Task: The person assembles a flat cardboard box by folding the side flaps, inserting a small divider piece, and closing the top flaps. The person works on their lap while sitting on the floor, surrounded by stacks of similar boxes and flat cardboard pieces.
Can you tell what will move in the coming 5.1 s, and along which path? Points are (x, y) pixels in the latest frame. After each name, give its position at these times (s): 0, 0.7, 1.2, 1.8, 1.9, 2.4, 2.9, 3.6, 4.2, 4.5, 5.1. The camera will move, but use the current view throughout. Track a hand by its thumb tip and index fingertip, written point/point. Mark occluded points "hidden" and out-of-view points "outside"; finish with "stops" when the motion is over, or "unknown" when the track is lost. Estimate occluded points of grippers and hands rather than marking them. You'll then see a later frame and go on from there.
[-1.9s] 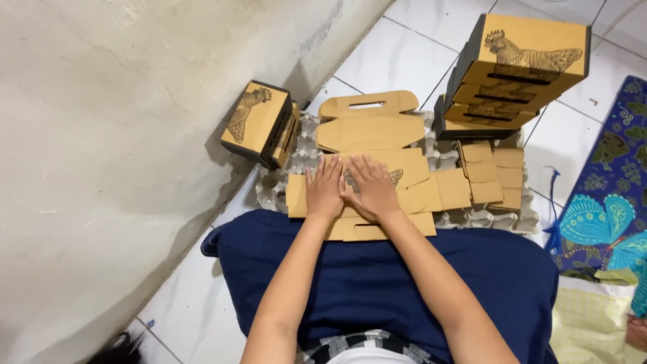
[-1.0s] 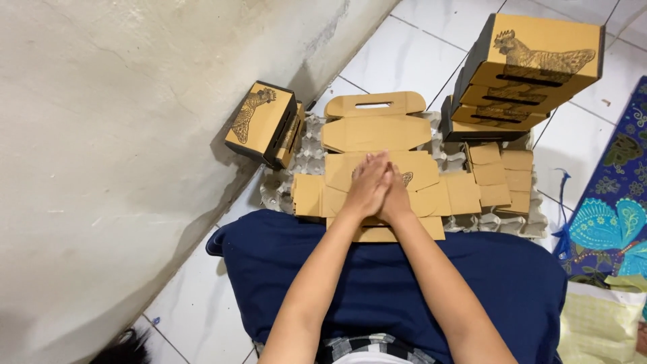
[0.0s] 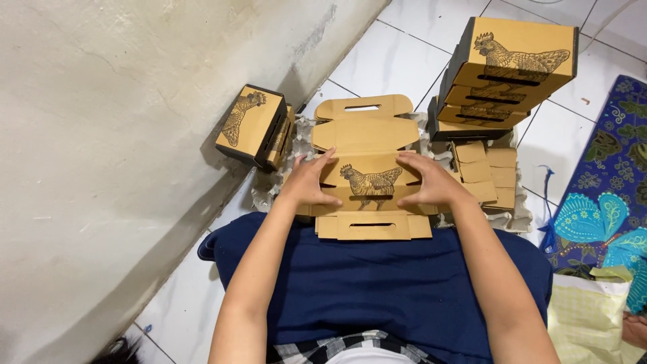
flat brown cardboard box blank with chicken print: (369, 187) (371, 194) (367, 193) (366, 199) (367, 198) (367, 203) (366, 204) (369, 201) stops
left hand: (339, 209)/(335, 149) (340, 162)/(324, 136) (335, 162)/(341, 140) (331, 154)/(336, 150) (335, 154)/(341, 149) (343, 171)/(343, 159) (344, 169)/(343, 151) (360, 166)/(358, 149) (346, 170)/(333, 149) (345, 167)/(332, 148) (353, 170)/(332, 147)
right hand: (399, 209)/(395, 160) (400, 145)/(410, 134) (392, 152)/(405, 133) (410, 153)/(403, 148) (390, 157)/(380, 149) (350, 181)/(354, 149) (353, 174)/(361, 152) (371, 173)/(382, 148) (332, 176)/(347, 151) (374, 160)/(398, 139) (369, 174)/(387, 146)

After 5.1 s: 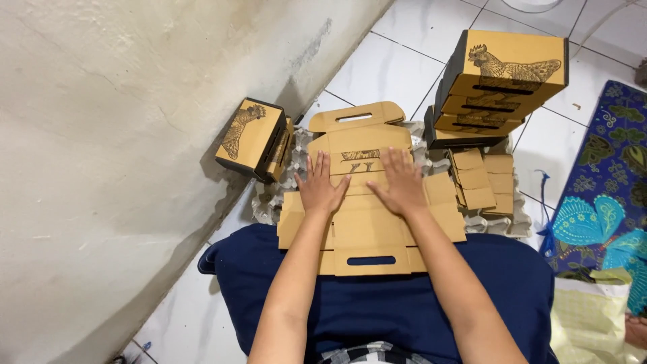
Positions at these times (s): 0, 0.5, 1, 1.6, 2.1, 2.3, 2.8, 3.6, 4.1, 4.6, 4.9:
flat brown cardboard box blank with chicken print: (366, 207) (366, 198) (333, 172) (339, 172) (351, 175) (343, 177) (338, 178) (338, 180) (341, 178) (336, 179) (329, 187)
left hand: (349, 178)/(328, 155) (323, 151)/(321, 150) (254, 156)/(248, 158) (273, 186)/(275, 189) (338, 186)/(331, 173) (388, 227)/(391, 177) (388, 200)/(387, 181) (388, 200)/(391, 180) (382, 189)/(387, 165) (385, 192)/(379, 165) (376, 187)/(369, 162)
right hand: (365, 182)/(381, 154) (424, 175)/(436, 152) (396, 191)/(419, 170) (386, 189)/(399, 179) (423, 179)/(410, 177) (415, 211)/(400, 184) (394, 196)/(402, 183) (392, 203)/(402, 184) (425, 175)/(405, 178) (393, 206)/(400, 183) (390, 210)/(392, 201)

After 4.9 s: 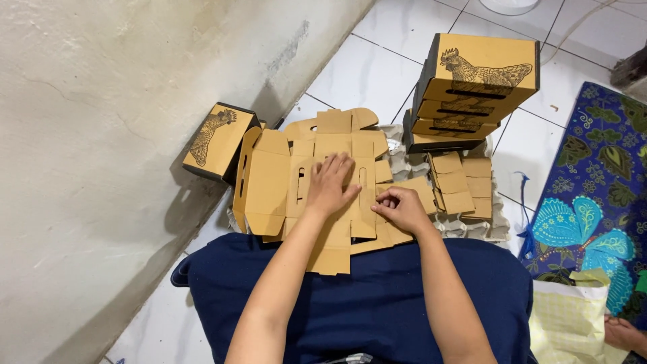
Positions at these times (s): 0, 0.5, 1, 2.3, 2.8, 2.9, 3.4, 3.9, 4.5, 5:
flat brown cardboard box blank with chicken print: (313, 188) (315, 188) (315, 189) (315, 188) (315, 190) (315, 190) (315, 189) (316, 189) (325, 185) (334, 178)
left hand: (360, 188)/(353, 162) (363, 185)/(354, 160) (364, 188)/(355, 160) (364, 195)/(360, 172) (366, 196)/(358, 175) (364, 197)/(358, 175) (364, 197)/(356, 177) (359, 191)/(353, 174) (362, 174)/(357, 167) (329, 214)/(325, 186)
right hand: (375, 210)/(377, 201) (370, 162)/(376, 136) (365, 179)/(357, 165) (372, 169)/(372, 171) (370, 172)/(365, 163) (359, 178)/(359, 167) (379, 179)/(376, 172) (375, 170)/(382, 162) (375, 206)/(386, 184) (382, 213)/(376, 203)

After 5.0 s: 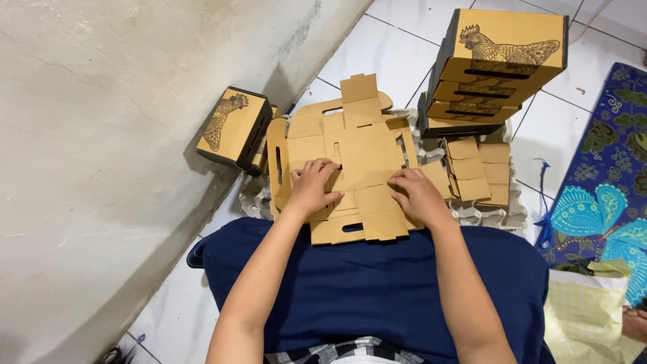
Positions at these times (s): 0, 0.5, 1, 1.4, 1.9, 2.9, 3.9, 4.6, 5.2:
flat brown cardboard box blank with chicken print: (347, 160) (343, 159) (342, 159) (341, 157) (342, 154) (340, 144) stops
left hand: (342, 196)/(338, 168) (353, 228)/(361, 188) (357, 175)/(344, 151) (364, 185)/(350, 155) (362, 187)/(333, 149) (351, 187)/(349, 179) (361, 198)/(355, 186) (365, 213)/(358, 192) (338, 188)/(353, 172)
right hand: (395, 195)/(389, 185) (399, 218)/(384, 189) (380, 164)/(390, 166) (364, 183)/(387, 161) (383, 177)/(392, 156) (370, 188)/(370, 176) (365, 206)/(375, 183) (376, 211)/(382, 185) (391, 206)/(385, 204)

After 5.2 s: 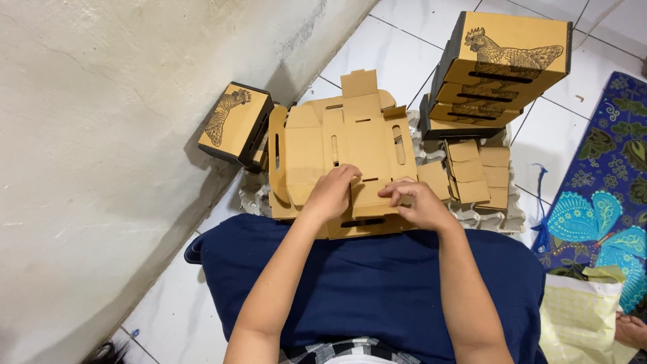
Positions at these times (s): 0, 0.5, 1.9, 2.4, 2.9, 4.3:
flat brown cardboard box blank with chicken print: (346, 152) (351, 162) (350, 173) (352, 173) (352, 174) (346, 173)
left hand: (343, 191)/(359, 176) (369, 163)/(354, 140) (358, 181)/(363, 147) (363, 181)/(363, 148) (366, 181)/(351, 140) (362, 146)/(360, 122)
right hand: (396, 211)/(390, 209) (394, 198)/(383, 188) (377, 162)/(364, 143) (372, 154)/(368, 134) (381, 168)/(387, 134) (369, 130)/(361, 120)

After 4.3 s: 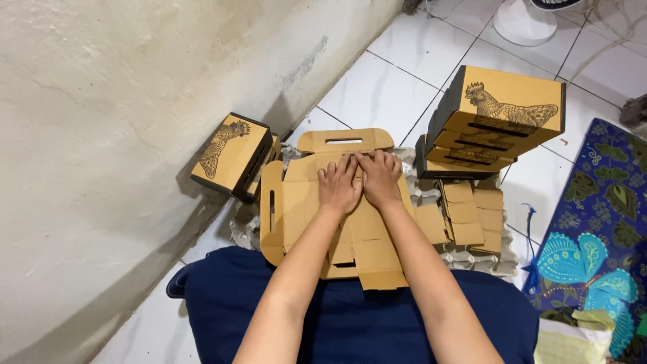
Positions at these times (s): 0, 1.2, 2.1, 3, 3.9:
left hand: (357, 183)/(355, 159) (356, 183)/(347, 157) (368, 254)/(356, 203) (341, 240)/(341, 210) (330, 234)/(338, 215)
right hand: (364, 167)/(356, 156) (373, 171)/(380, 156) (377, 166)/(387, 148) (346, 246)/(350, 226) (355, 236)/(353, 206)

